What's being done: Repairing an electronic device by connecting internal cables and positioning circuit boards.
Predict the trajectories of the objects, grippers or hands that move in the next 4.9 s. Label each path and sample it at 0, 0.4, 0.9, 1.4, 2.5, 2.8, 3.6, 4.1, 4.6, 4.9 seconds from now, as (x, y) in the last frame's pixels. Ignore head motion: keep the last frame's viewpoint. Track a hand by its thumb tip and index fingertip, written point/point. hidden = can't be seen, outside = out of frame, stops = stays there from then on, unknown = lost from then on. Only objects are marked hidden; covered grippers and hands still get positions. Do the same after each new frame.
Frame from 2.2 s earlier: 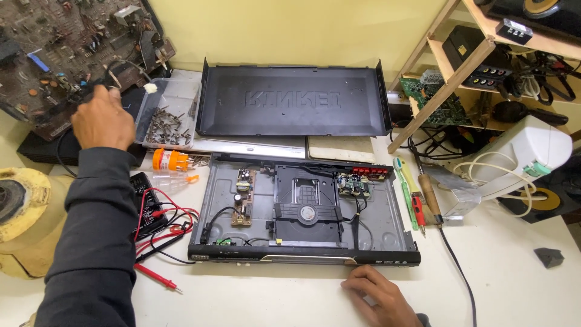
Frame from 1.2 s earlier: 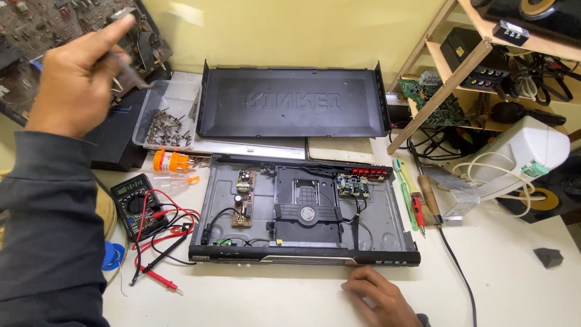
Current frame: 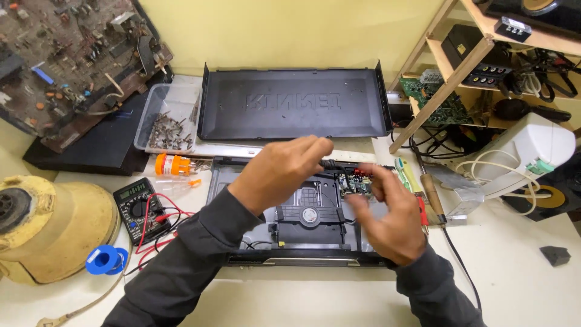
black power cable: (338, 165) (362, 118) (361, 102) (343, 93) (360, 101) (361, 113) (365, 121) (366, 122) (365, 128) (365, 132)
left hand: (318, 166)/(328, 151) (282, 172)/(290, 153) (201, 137)/(213, 137) (183, 100)/(183, 100) (261, 110)/(257, 103) (261, 142)/(263, 132) (242, 167)/(249, 162) (212, 152)/(232, 143) (219, 166)/(226, 153) (219, 161)/(225, 148)
right hand: (353, 195)/(363, 167) (428, 148)/(415, 164) (470, 142)/(448, 165) (416, 159)/(406, 180) (399, 169)/(390, 173) (396, 173)/(389, 177) (412, 171)/(404, 178) (396, 178)/(395, 185) (390, 184)/(390, 191) (389, 185)/(389, 191)

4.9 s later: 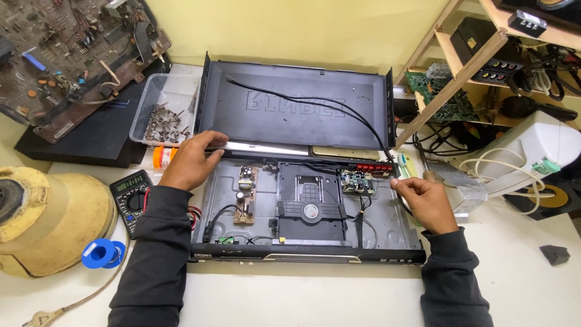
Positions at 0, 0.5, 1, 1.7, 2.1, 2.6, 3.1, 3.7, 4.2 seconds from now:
black power cable: (370, 127) (369, 127) (309, 135) (274, 161) (272, 157) (258, 154) (286, 154) (260, 151) (256, 162)
left hand: (220, 154)/(227, 141) (214, 150)/(226, 138) (235, 131)/(224, 114) (242, 140)/(237, 120) (230, 139)/(225, 107) (264, 172)/(269, 154) (276, 165)/(297, 161) (251, 174)/(255, 158) (221, 122)/(228, 118)
right hand: (394, 181)/(393, 188) (396, 182)/(396, 183) (380, 218)/(384, 222) (355, 242)/(360, 243) (342, 222)/(338, 224) (301, 217)/(299, 213) (313, 226)/(309, 223) (326, 233)/(324, 228) (343, 210)/(342, 201)

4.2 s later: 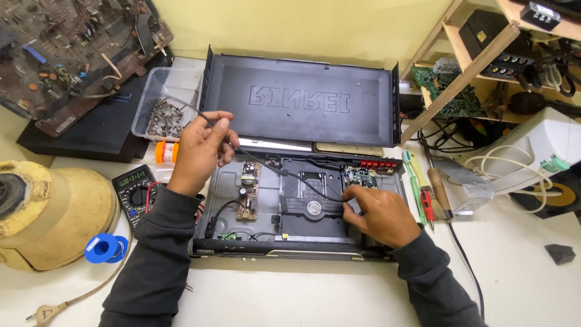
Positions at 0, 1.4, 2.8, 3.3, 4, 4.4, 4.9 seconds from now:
black power cable: (259, 160) (244, 155) (241, 193) (242, 196) (239, 223) (238, 222) (244, 204)
open DVD player chassis: (310, 206) (310, 206) (310, 207) (311, 212) (306, 237) stops
left hand: (223, 119)/(230, 115) (206, 126)/(211, 119) (208, 157)/(209, 162) (212, 160)/(215, 168) (210, 179)/(210, 185) (208, 180)/(207, 186) (204, 150)/(207, 159)
right hand: (347, 209)/(346, 200) (376, 218)/(372, 213) (397, 198)/(404, 199) (400, 199)/(405, 203) (401, 221)/(408, 230) (394, 226)/(400, 227) (380, 248)/(382, 234)

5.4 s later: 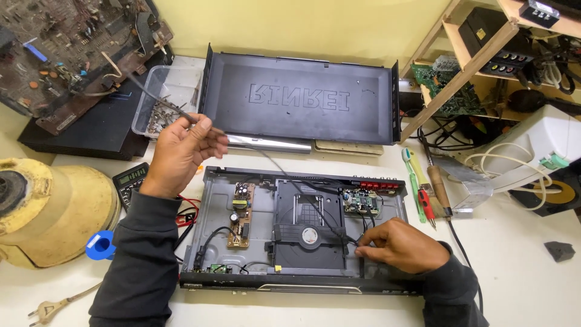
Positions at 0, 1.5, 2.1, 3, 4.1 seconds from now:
black power cable: (259, 153) (280, 156) (247, 137) (249, 144) (250, 140)
left hand: (206, 122)/(209, 127) (281, 182)/(291, 176) (211, 148)/(223, 141) (219, 162)/(228, 158) (222, 163)/(227, 157)
right hand: (357, 253)/(358, 253) (337, 245)/(336, 235) (326, 246)/(324, 235) (337, 235)/(335, 232) (336, 237)/(334, 233)

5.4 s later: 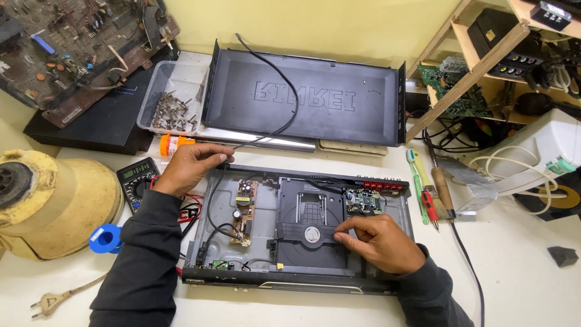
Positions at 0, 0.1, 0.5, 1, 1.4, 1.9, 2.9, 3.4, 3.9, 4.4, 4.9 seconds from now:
left hand: (225, 157)/(233, 152) (225, 158)/(233, 151) (225, 159)/(232, 152) (225, 160)/(231, 153) (225, 160)/(229, 153) (224, 163)/(232, 159) (230, 162)/(229, 152) (241, 253)/(245, 238) (238, 238)/(251, 232) (227, 196)/(238, 188) (235, 189)/(241, 179)
right hand: (338, 239)/(335, 232) (338, 239)/(334, 233) (337, 240)/(334, 234) (336, 240)/(333, 235) (335, 240)/(332, 235) (336, 241)/(332, 236) (335, 240)/(331, 235) (336, 241)/(333, 235) (336, 241)/(333, 234) (336, 241)/(331, 234) (358, 222)/(342, 209)

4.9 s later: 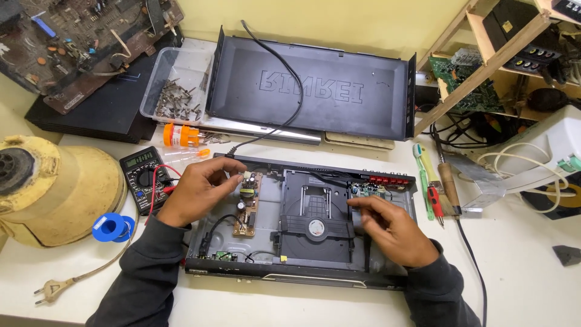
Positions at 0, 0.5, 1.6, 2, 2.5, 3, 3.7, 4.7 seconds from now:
left hand: (239, 180)/(246, 170) (238, 186)/(247, 174) (247, 206)/(255, 205) (246, 211)/(252, 206) (219, 161)/(223, 149) (227, 165)/(232, 161) (229, 164)/(232, 160) (258, 179)/(262, 170)
right hand: (364, 216)/(347, 203) (386, 205)/(376, 188) (423, 186)/(428, 173) (418, 184)/(424, 172) stops

